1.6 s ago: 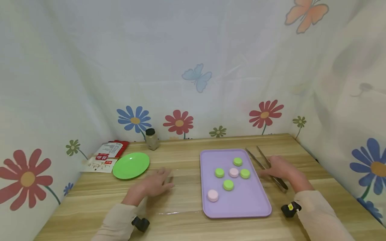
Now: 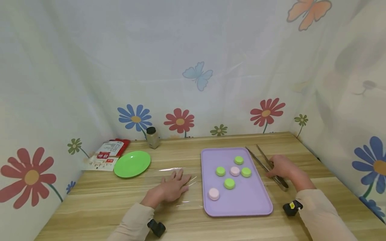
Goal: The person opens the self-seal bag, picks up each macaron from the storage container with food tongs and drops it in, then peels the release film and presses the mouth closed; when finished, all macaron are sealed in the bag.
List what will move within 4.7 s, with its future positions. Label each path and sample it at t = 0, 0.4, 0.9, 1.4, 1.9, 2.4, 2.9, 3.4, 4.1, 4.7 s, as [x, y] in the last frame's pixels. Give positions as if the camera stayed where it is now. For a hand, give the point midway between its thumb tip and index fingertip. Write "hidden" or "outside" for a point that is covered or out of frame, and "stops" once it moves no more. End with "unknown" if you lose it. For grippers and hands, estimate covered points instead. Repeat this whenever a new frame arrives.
metal food tongs: [267, 166] [267, 165] [272, 158] [272, 157] [269, 155] [266, 162] [266, 162] [246, 166] [208, 175] [198, 175]
green macaron: [239, 160] [239, 160] [239, 160] [239, 160] [239, 160] [239, 160] [239, 159] [218, 166] hidden hidden
left hand: [186, 179] [188, 174] [189, 172] [188, 176] [188, 177] [188, 173] [189, 172] stops
right hand: [263, 169] [265, 166] [272, 165] [271, 162] [268, 162] [269, 167] [269, 166] [253, 168] [219, 175] [207, 178]

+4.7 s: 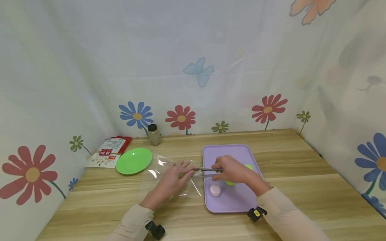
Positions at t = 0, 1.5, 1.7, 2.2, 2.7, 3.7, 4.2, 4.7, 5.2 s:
metal food tongs: [199, 172] [188, 174] [188, 174] [189, 175] [195, 174] [203, 186] [204, 183] [215, 170] [226, 168]
right hand: [208, 175] [198, 177] [196, 177] [196, 179] [203, 176] [212, 186] [215, 184] [223, 172] [233, 173]

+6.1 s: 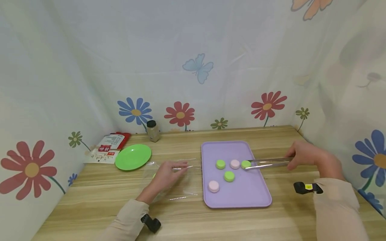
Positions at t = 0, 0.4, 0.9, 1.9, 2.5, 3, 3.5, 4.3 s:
metal food tongs: [270, 163] [266, 159] [213, 168] [189, 166] [235, 160] [262, 163] [258, 159] [197, 174]
green macaron: [246, 165] [240, 159] [189, 173] [158, 168] stops
right hand: [278, 165] [273, 160] [221, 168] [195, 170] [242, 162] [269, 165] [267, 164] [208, 174]

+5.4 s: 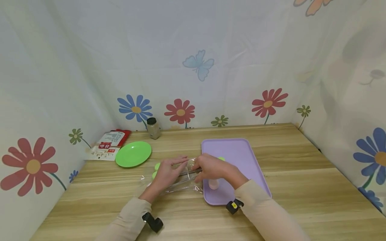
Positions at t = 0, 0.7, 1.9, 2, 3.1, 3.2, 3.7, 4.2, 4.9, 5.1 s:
metal food tongs: [184, 177] [197, 162] [256, 167] [256, 168] [227, 164] [220, 165] [196, 171] [190, 177] [209, 172] [221, 166]
green macaron: [229, 174] [229, 174] [229, 174] [229, 174] [201, 166] [195, 167] [181, 178] [166, 189] stops
right hand: [189, 175] [206, 165] [265, 167] [266, 167] [237, 163] [229, 164] [207, 170] [200, 175] [219, 170] [231, 165]

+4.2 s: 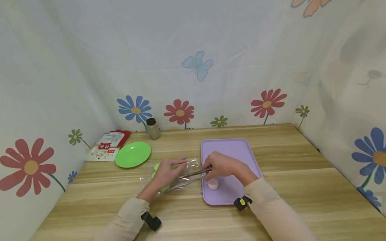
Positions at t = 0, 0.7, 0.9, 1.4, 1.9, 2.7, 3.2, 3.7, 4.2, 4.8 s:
metal food tongs: [189, 177] [208, 172] [220, 166] [245, 159] [244, 159] [203, 169] [193, 169] [193, 171] [210, 169] [238, 176]
green macaron: [220, 162] [220, 162] [220, 162] [220, 162] [218, 159] [179, 177] hidden hidden hidden hidden
right hand: [199, 175] [218, 170] [230, 165] [252, 161] [252, 160] [213, 168] [201, 168] [200, 171] [221, 168] [249, 172]

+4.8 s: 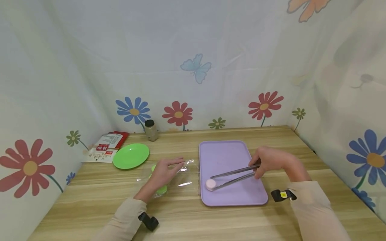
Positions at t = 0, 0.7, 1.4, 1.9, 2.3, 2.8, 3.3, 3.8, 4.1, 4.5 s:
metal food tongs: [236, 177] [211, 167] [190, 164] [201, 165] [247, 148] [268, 149] [266, 156] stops
pink macaron: [210, 184] [186, 172] hidden hidden hidden hidden hidden hidden hidden hidden
right hand: [247, 173] [219, 167] [198, 167] [210, 167] [253, 157] [265, 156] [262, 163] [261, 160] [242, 154] [194, 170]

